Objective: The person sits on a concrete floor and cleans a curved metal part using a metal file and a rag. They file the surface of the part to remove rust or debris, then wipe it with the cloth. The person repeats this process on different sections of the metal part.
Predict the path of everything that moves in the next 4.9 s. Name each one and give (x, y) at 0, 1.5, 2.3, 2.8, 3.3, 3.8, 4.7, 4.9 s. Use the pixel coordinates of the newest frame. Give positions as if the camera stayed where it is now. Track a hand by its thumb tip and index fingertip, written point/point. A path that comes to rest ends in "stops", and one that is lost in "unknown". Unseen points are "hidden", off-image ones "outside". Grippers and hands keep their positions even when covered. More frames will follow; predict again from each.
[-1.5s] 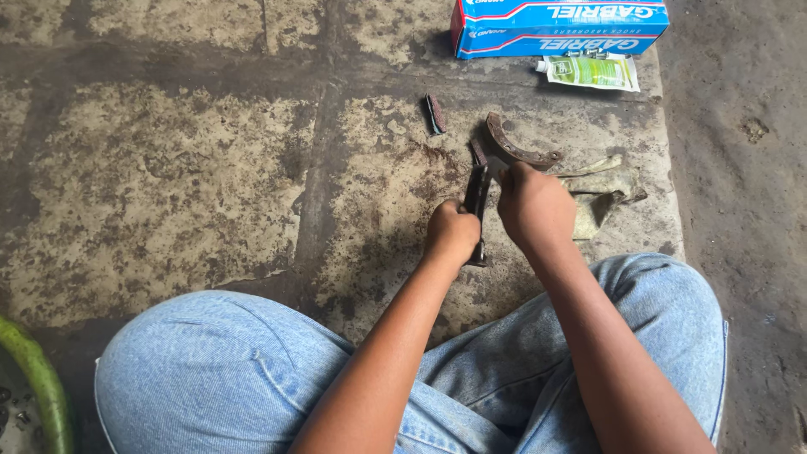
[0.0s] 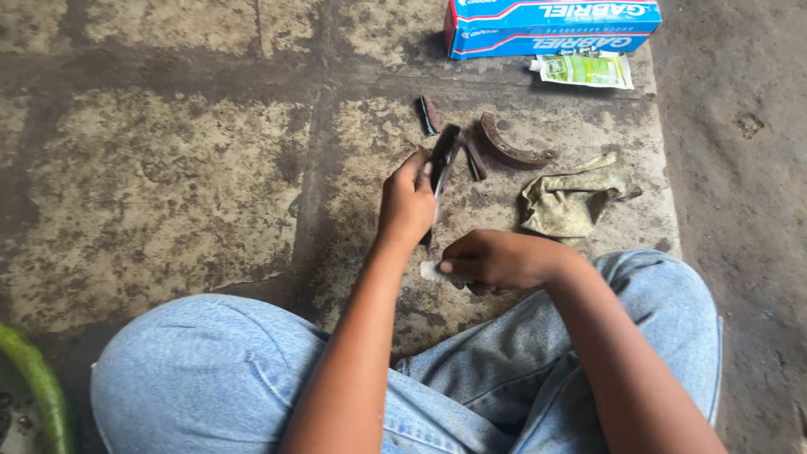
curved metal brake shoe: (438, 180) (453, 176) (449, 181) (443, 176) stops
flat metal file: (441, 271) (467, 188) (463, 197) (446, 228) (463, 192) (465, 210) (494, 178) (474, 188)
left hand: (427, 165)/(428, 148) (441, 171)/(439, 161) (440, 176)/(440, 177) (433, 171)/(429, 157) (440, 171)/(435, 161) (439, 178)/(442, 164) (430, 166)/(444, 163) (434, 167)/(447, 165)
right hand: (450, 271)/(454, 277) (469, 195)/(470, 211) (469, 201)/(472, 216) (442, 231)/(452, 243) (460, 195)/(459, 214) (469, 217)/(463, 220) (484, 184)/(490, 174) (467, 198)/(474, 185)

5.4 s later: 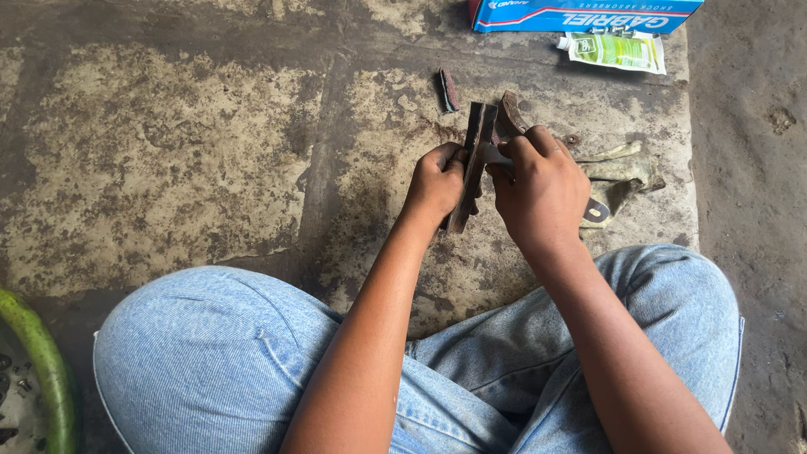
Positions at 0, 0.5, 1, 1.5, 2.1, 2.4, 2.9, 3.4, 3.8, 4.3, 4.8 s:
curved metal brake shoe: (473, 165) (470, 173) (466, 170) (476, 169) (463, 164) (465, 155) (458, 144) (459, 143) (449, 138) (402, 113) (422, 132)
flat metal file: (504, 158) (530, 187) (528, 161) (528, 202) (513, 157) (519, 217) (481, 190) (515, 235) (508, 230) (451, 222) (450, 232)
left hand: (461, 159)/(473, 160) (461, 168)/(474, 174) (454, 167)/(468, 167) (461, 176)/(463, 169) (451, 157)/(465, 160) (453, 144)/(459, 150) (448, 130)/(456, 137) (447, 135)/(450, 130) (433, 141)/(438, 134) (386, 111)/(390, 104) (411, 90)/(419, 127)
right hand: (496, 167)/(508, 156) (486, 167)/(499, 165) (509, 169)/(529, 156) (486, 172)/(495, 172) (500, 162)/(519, 156) (476, 195)/(481, 188) (473, 196)/(481, 190) (467, 213)/(471, 207) (464, 209)/(470, 204) (437, 219)/(430, 189) (438, 211)/(428, 175)

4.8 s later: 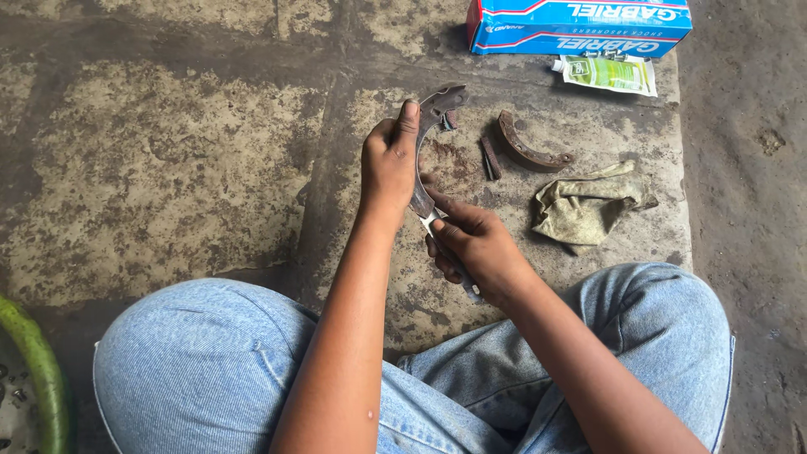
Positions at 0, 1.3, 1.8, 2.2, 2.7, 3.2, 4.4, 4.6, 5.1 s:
curved metal brake shoe: (420, 149) (400, 131) (424, 152) (416, 137) (443, 149) (409, 141) (420, 133) (402, 136) (398, 135)
flat metal file: (446, 247) (444, 220) (440, 222) (442, 214) (452, 216) (448, 229) (492, 193) (506, 175) (509, 179)
left hand: (409, 109)/(417, 144) (385, 106)/(404, 121) (413, 136)/(423, 156) (399, 119)/(414, 151) (428, 136)/(438, 173) (395, 125)/(417, 152) (394, 104)/(442, 135) (373, 103)/(428, 136) (367, 111)/(420, 133)
right hand: (435, 226)/(425, 190) (452, 229)/(438, 206) (443, 239)/(427, 199) (450, 224)/(430, 193) (454, 221)/(437, 189) (457, 231)/(442, 214) (494, 213)/(490, 212) (511, 180)/(510, 147) (507, 176)/(512, 144)

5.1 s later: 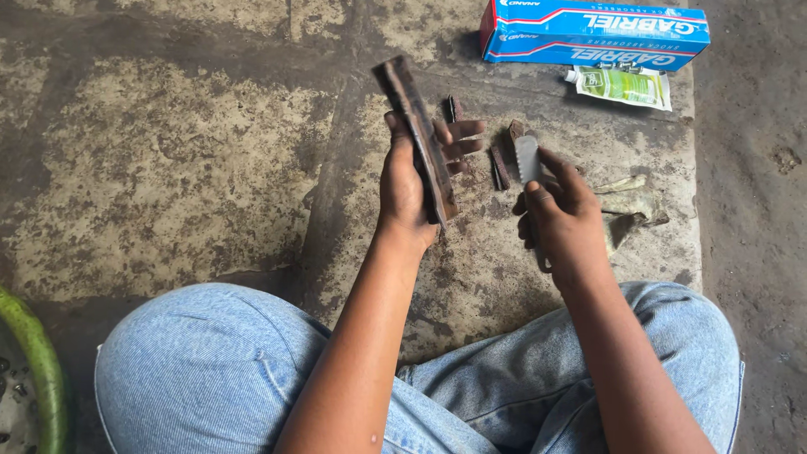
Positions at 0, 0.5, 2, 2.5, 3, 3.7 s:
curved metal brake shoe: (420, 139) (399, 138) (429, 144) (466, 152) (466, 153) (454, 156)
flat metal file: (532, 187) (489, 206) (513, 181) (491, 188) (478, 188) (550, 169)
left hand: (388, 113)/(444, 136) (374, 118)/(417, 131) (403, 119)/(451, 141) (450, 128)/(514, 148) (449, 135)/(503, 167) (437, 134)/(473, 165)
right hand: (531, 183)/(536, 150) (473, 211)/(473, 225) (522, 191)/(509, 192) (500, 191)/(509, 209) (488, 191)/(508, 219) (558, 177)/(545, 179)

